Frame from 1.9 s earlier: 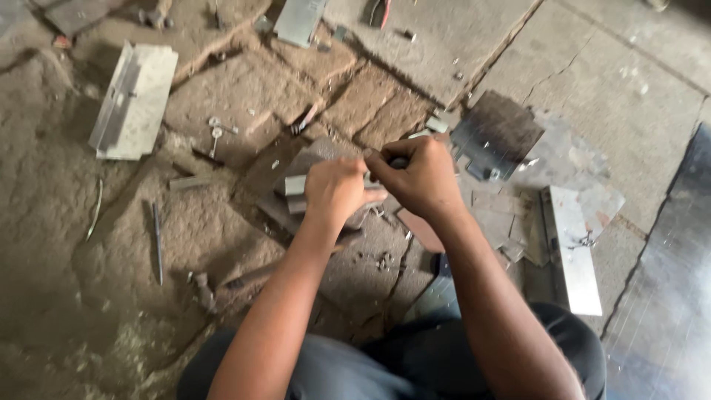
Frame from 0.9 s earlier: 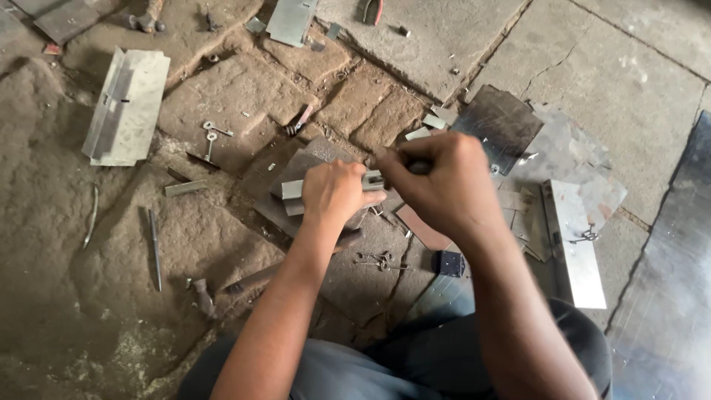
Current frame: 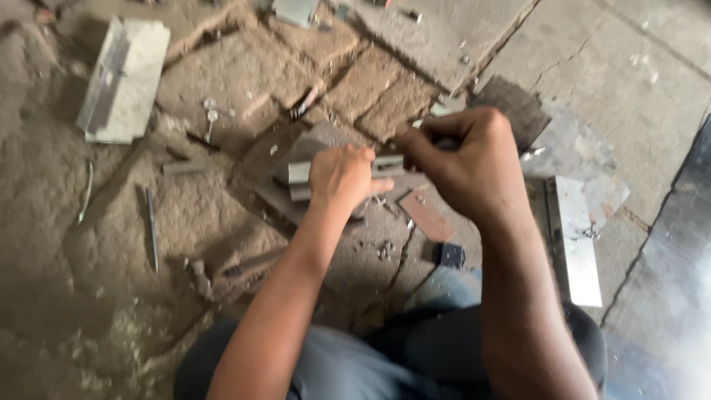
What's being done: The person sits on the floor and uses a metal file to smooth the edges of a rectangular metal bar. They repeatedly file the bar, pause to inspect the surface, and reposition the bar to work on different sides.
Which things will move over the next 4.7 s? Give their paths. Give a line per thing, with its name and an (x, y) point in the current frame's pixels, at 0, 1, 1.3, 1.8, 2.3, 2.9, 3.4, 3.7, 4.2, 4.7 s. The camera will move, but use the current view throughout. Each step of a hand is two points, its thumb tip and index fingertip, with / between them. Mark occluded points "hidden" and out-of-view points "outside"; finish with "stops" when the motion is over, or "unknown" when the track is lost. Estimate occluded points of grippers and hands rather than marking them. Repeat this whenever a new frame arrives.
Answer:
right hand: (394, 132)/(396, 142) (395, 133)/(395, 142) (395, 134)/(399, 145) (392, 128)/(394, 139) (392, 128)/(395, 143) (392, 131)/(395, 141) (399, 129)/(397, 143) (408, 128)/(407, 139) stops

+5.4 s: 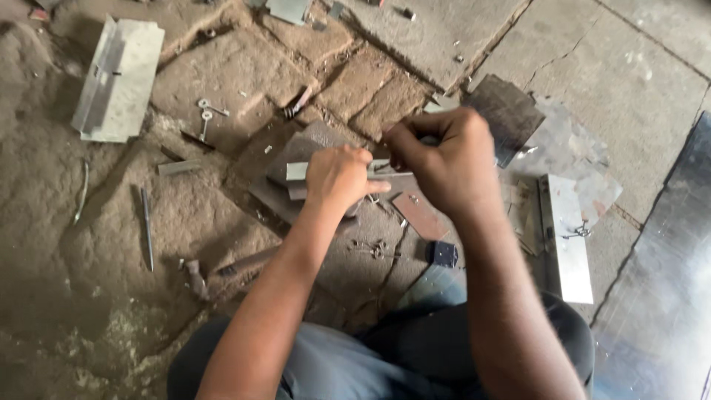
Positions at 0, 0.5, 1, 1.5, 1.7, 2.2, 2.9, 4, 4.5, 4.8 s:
right hand: (387, 128)/(388, 140) (392, 127)/(391, 136) (400, 126)/(396, 142) (403, 128)/(401, 142) (399, 127)/(398, 141) (395, 129)/(395, 138) (386, 136)/(385, 141) (390, 133)/(390, 144) stops

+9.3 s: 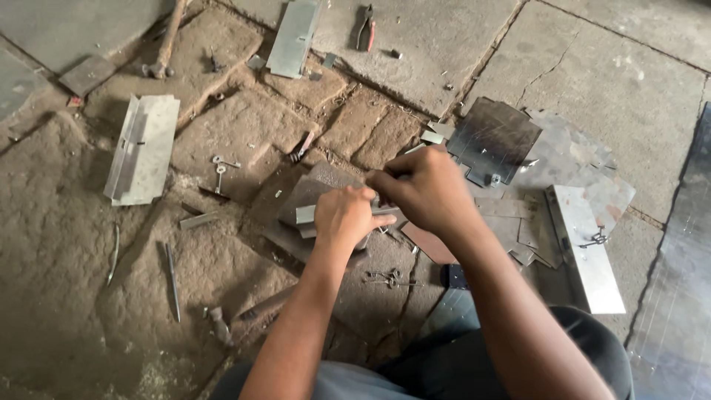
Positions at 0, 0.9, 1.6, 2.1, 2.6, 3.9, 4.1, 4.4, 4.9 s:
metal hand file: (391, 191) (393, 192) (404, 196) (398, 194) (394, 196) (397, 197) stops
right hand: (377, 180)/(382, 180) (378, 182)/(382, 183) (385, 181)/(385, 185) (388, 178)/(388, 181) (384, 180)/(387, 182) (381, 184)/(389, 186) (380, 187)/(389, 188) (387, 189)/(392, 195) (383, 184)/(386, 189)

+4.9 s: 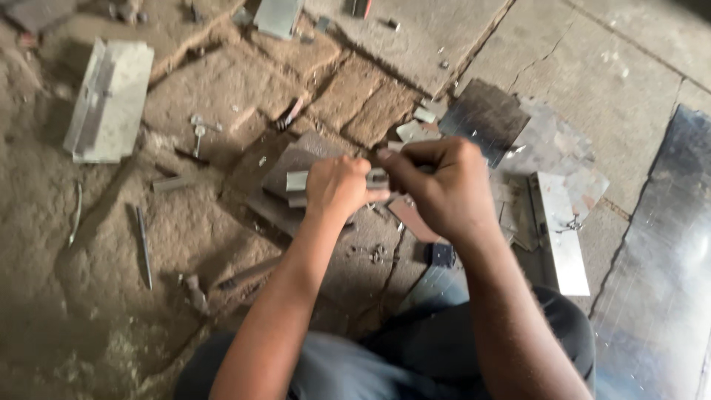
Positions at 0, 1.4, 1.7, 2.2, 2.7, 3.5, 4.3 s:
metal hand file: (398, 174) (379, 172) (378, 175) (399, 174) (408, 173) (398, 170) (370, 180)
right hand: (381, 156)/(383, 162) (394, 153)/(399, 171) (387, 154)/(393, 165) (378, 158)/(385, 165) (376, 162)/(383, 171) (372, 167)/(381, 172) (376, 156)/(383, 164)

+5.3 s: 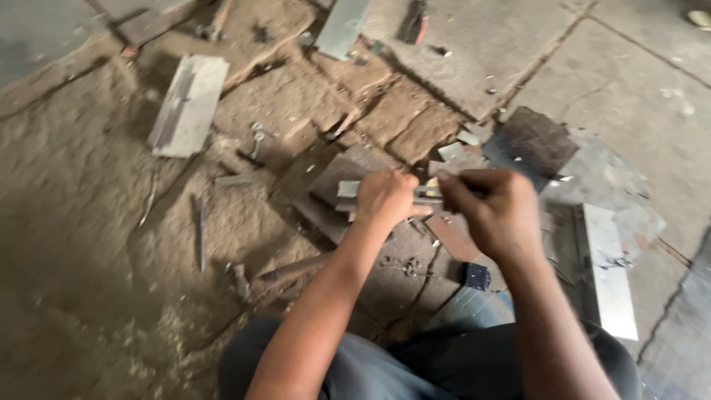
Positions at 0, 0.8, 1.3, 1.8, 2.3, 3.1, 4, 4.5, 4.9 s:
slotted metal channel bar: (423, 197) (415, 196) (377, 218) (404, 242) (445, 274) (436, 287) (433, 291) (437, 294) (432, 298)
metal hand file: (450, 192) (476, 308) (440, 299) (423, 324) stops
small dark blue lock: (474, 276) (474, 276) (474, 276) (470, 274) (494, 226) (451, 292) (454, 303) stops
left hand: (433, 213)/(405, 195) (426, 213)/(397, 195) (370, 234)/(361, 207) (387, 254)/(400, 228) (420, 276)/(445, 256) (430, 291)/(437, 268) (440, 285)/(442, 277) (444, 291)/(445, 280) (437, 303)/(439, 280)
right hand: (434, 171)/(438, 187) (430, 306)/(455, 322) (421, 308)/(422, 283) (471, 291)/(480, 247) (497, 241)/(486, 226) (449, 273)/(431, 265) (447, 284)/(437, 272) (450, 290)/(438, 279) (446, 292)/(435, 284)

